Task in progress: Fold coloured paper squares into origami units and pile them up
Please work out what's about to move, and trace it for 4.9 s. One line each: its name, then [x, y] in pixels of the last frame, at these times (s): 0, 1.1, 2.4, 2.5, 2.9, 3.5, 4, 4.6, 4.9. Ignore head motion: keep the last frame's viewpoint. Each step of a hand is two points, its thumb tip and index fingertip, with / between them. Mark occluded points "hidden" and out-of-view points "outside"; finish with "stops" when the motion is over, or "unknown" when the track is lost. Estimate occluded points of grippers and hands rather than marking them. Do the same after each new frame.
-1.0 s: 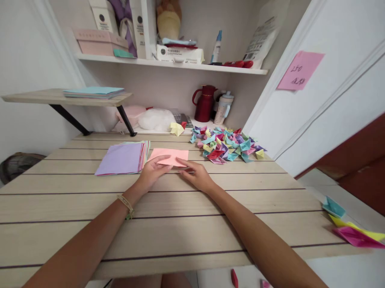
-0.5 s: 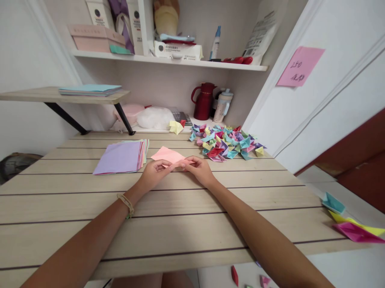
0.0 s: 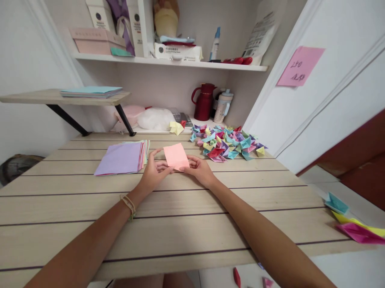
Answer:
salmon pink origami paper: [176, 157] [174, 159] [177, 164] [177, 164] [179, 167] [174, 174] [179, 168] [180, 165] [176, 165]
left hand: [174, 169]/[163, 151] [172, 166]/[170, 159] [170, 165]/[170, 165] [170, 165]/[170, 164] [171, 166]/[171, 165] [173, 168]/[171, 161] [170, 165]/[171, 163] [171, 165]/[168, 163] [174, 171]/[173, 163]
right hand: [182, 171]/[181, 159] [184, 167]/[184, 164] [183, 167]/[183, 170] [184, 166]/[184, 170] [182, 169]/[179, 158] [182, 174]/[177, 168] [185, 166]/[183, 165] [189, 161]/[188, 157] [182, 170]/[180, 160]

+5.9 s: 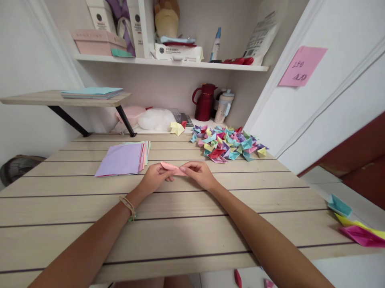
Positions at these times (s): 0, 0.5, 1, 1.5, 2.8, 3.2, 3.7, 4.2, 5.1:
left hand: [177, 174]/[177, 173] [176, 173]/[176, 171] [174, 169]/[178, 165] [173, 169]/[169, 168] [172, 167]/[172, 165] [177, 175]/[174, 166] [177, 172]/[178, 171] [177, 173]/[178, 174] [177, 172]/[179, 170]
right hand: [182, 171]/[180, 171] [183, 173]/[179, 167] [186, 169]/[180, 167] [182, 175]/[178, 171] [183, 170]/[181, 167] [181, 174]/[178, 164] [182, 171]/[177, 172] [183, 172]/[178, 167] [182, 173]/[178, 167]

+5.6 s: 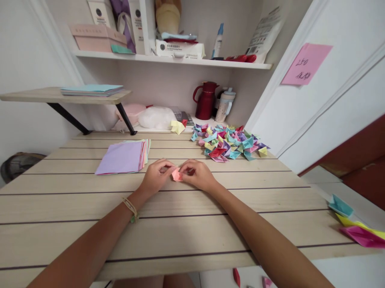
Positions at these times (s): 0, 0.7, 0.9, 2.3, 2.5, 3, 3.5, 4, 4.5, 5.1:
salmon pink origami paper: [177, 174] [178, 167] [177, 169] [176, 169] [176, 169] [177, 171] [177, 170] [171, 166] [176, 168] [173, 163]
left hand: [176, 169]/[176, 171] [177, 172]/[178, 167] [178, 171]/[178, 169] [178, 173]/[181, 167] [178, 173]/[181, 166] [178, 175]/[179, 166] [178, 172]/[177, 169] [177, 169]/[176, 170] [176, 169]/[173, 172] [172, 168]/[172, 160]
right hand: [182, 176]/[180, 175] [183, 172]/[183, 170] [182, 173]/[180, 171] [179, 175]/[176, 168] [179, 176]/[176, 171] [181, 173]/[179, 173] [179, 172]/[180, 171] [177, 171]/[179, 167] [178, 174]/[178, 170] [183, 171]/[182, 164]

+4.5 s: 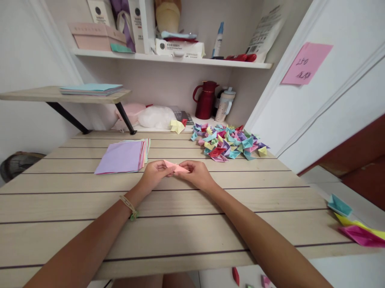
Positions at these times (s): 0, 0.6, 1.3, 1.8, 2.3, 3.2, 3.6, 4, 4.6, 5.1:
salmon pink origami paper: [176, 167] [173, 162] [198, 154] [246, 139] [246, 145] [246, 161] stops
lavender origami paper: [120, 157] [120, 157] [120, 157] [120, 154] [157, 140] [178, 167] [179, 173] [174, 175] [165, 169] [176, 168]
left hand: [176, 169]/[173, 172] [172, 168]/[171, 159] [152, 157]/[150, 147] [139, 159]/[128, 161] [155, 147]/[156, 152] [159, 168]/[156, 154] [164, 172]/[163, 164] [159, 163]/[157, 162] [162, 167]/[161, 159] [173, 181]/[174, 171]
right hand: [178, 173]/[178, 170] [183, 171]/[182, 163] [210, 153]/[207, 153] [256, 145]/[256, 145] [228, 138]/[226, 139] [190, 173]/[188, 161] [194, 166]/[191, 164] [193, 167]/[187, 164] [180, 186]/[171, 173] [182, 175]/[187, 156]

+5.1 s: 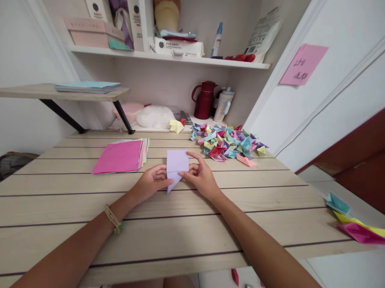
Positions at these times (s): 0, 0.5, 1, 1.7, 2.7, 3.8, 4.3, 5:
left hand: [173, 181]/[174, 171] [170, 174]/[170, 178] [170, 174]/[174, 166] [173, 183]/[172, 164] [167, 178]/[167, 166] [170, 187]/[170, 166] [169, 173]/[175, 170] [169, 176]/[169, 170]
right hand: [182, 175]/[187, 155] [186, 168]/[181, 169] [179, 176]/[180, 170] [180, 174]/[180, 168] [181, 180]/[179, 171] [182, 175]/[181, 164] [182, 182]/[173, 173] [184, 171]/[185, 169]

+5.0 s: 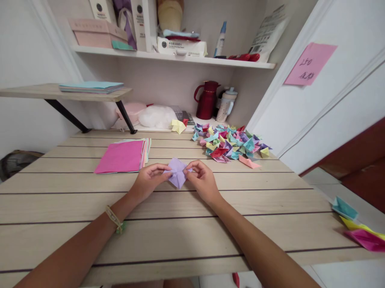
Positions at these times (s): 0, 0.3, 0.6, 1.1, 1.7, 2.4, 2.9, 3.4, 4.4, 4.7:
lavender origami paper: [177, 173] [173, 175] [173, 175] [173, 174] [173, 180] [175, 182] [175, 181] [175, 182] [180, 179] [179, 183]
left hand: [171, 176]/[170, 171] [165, 170]/[165, 167] [166, 173]/[167, 170] [168, 176]/[169, 168] [170, 176]/[171, 178] [174, 186]/[172, 181] [174, 186]/[174, 179] [174, 188]/[173, 182] [177, 187]/[171, 182] [174, 191]/[173, 183]
right hand: [185, 172]/[187, 170] [180, 180]/[179, 171] [180, 180]/[178, 170] [181, 179]/[179, 168] [180, 179]/[177, 177] [181, 179]/[177, 180] [181, 181]/[176, 178] [181, 185]/[176, 177] [184, 179]/[180, 175] [184, 185]/[178, 181]

